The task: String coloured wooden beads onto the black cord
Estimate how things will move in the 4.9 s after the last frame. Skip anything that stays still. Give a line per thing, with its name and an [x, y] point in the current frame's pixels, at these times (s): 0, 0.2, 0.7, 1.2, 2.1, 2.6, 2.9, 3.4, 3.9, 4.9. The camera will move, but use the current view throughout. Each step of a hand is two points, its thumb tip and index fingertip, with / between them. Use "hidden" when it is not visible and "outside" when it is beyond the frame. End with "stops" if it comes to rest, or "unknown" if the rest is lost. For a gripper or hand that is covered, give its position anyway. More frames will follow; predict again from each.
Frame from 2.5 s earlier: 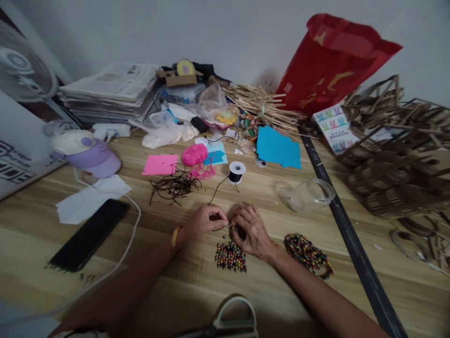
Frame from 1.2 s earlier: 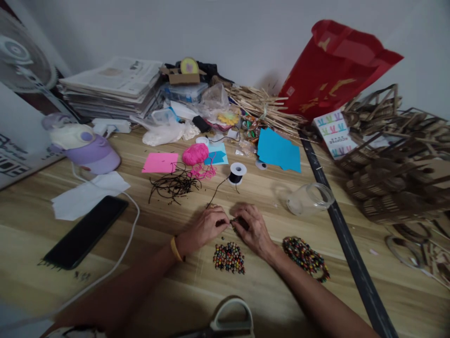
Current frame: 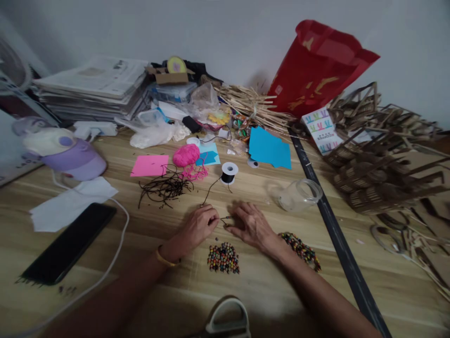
left hand: [216, 219]/[217, 224] [216, 218]/[217, 225] [215, 219]/[215, 225] [215, 219]/[215, 225] [216, 220]/[216, 224] [221, 226]/[220, 228] [219, 226]/[219, 228] [218, 235]/[217, 236] [208, 245]/[212, 253] [221, 227]/[220, 224]
right hand: [227, 229]/[229, 215] [225, 226]/[227, 219] [227, 223]/[225, 222] [230, 219]/[230, 216] [239, 213]/[238, 213] [222, 229]/[222, 228] [223, 228]/[221, 230] [225, 228]/[222, 229] [226, 227]/[223, 228] [227, 226]/[226, 229]

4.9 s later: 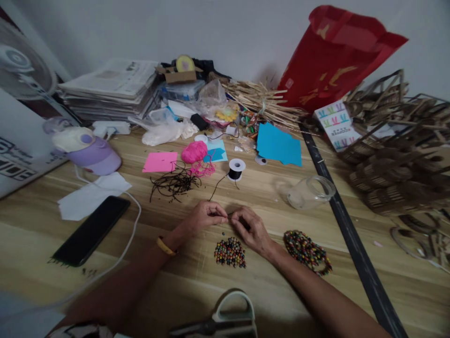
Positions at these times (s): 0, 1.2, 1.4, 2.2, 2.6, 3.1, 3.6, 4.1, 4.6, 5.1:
left hand: [228, 222]/[226, 219] [229, 223]/[228, 220] [229, 224]/[228, 221] [229, 223]/[227, 220] [228, 222]/[228, 222] [229, 223]/[228, 224] [226, 220]/[223, 220] [225, 218]/[221, 220] [226, 217]/[222, 220] [224, 213]/[222, 216]
right hand: [234, 220]/[233, 224] [232, 222]/[232, 225] [233, 222]/[232, 225] [231, 223]/[230, 223] [230, 224]/[229, 225] [229, 226]/[229, 224] [234, 224]/[233, 219] [259, 204]/[254, 204] [260, 202]/[256, 202] [232, 221]/[233, 212]

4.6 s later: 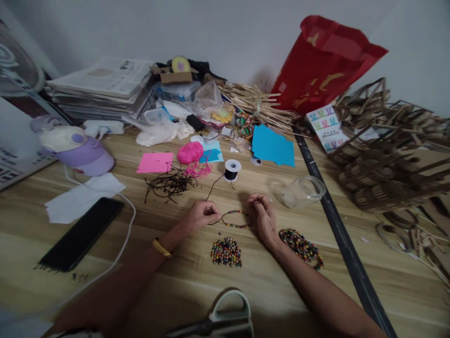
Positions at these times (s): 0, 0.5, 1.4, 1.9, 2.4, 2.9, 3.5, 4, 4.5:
black cord strung with coloured beads: [236, 221] [225, 217] [227, 215] [239, 219] [238, 218] [226, 216] [218, 215] stops
left hand: [222, 217]/[218, 220] [221, 213]/[219, 216] [220, 210]/[219, 212] stops
right hand: [255, 202]/[251, 202] [228, 221]/[229, 212] [229, 216]/[228, 211] [260, 190]/[251, 195] [255, 193]/[246, 200] [227, 216]/[225, 212] [226, 213]/[224, 215] stops

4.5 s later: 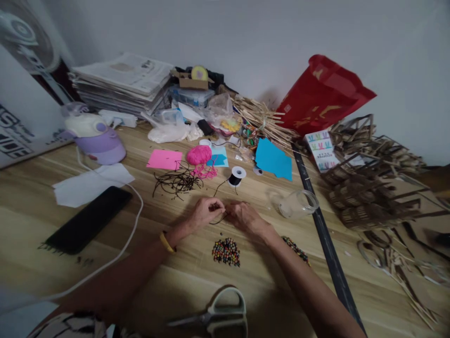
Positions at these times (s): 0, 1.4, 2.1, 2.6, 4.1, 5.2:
black cord strung with coloured beads: [224, 214] [230, 205] [229, 225] [230, 223] [226, 226] [227, 224]
left hand: [223, 210]/[224, 211] [229, 213]/[231, 213] [226, 223]/[226, 227] [226, 240]/[224, 243] [224, 215]/[227, 217] [231, 205]/[231, 205]
right hand: [228, 215]/[228, 218] [235, 201]/[233, 204] [236, 217]/[235, 218] [236, 216]/[236, 221] [238, 213]/[238, 212] [236, 210]/[236, 214]

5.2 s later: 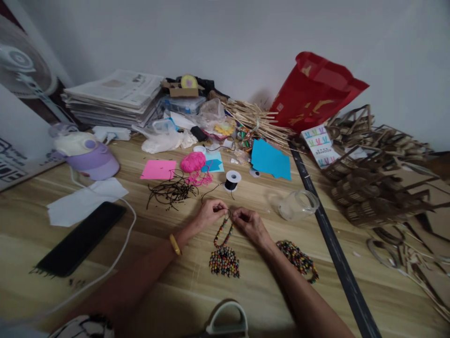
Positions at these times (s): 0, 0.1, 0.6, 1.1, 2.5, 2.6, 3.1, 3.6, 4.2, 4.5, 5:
left hand: [227, 212]/[227, 212] [228, 212]/[227, 212] [229, 211]/[228, 211] [228, 208]/[228, 208] [234, 221]/[232, 221] [235, 222]/[233, 222] stops

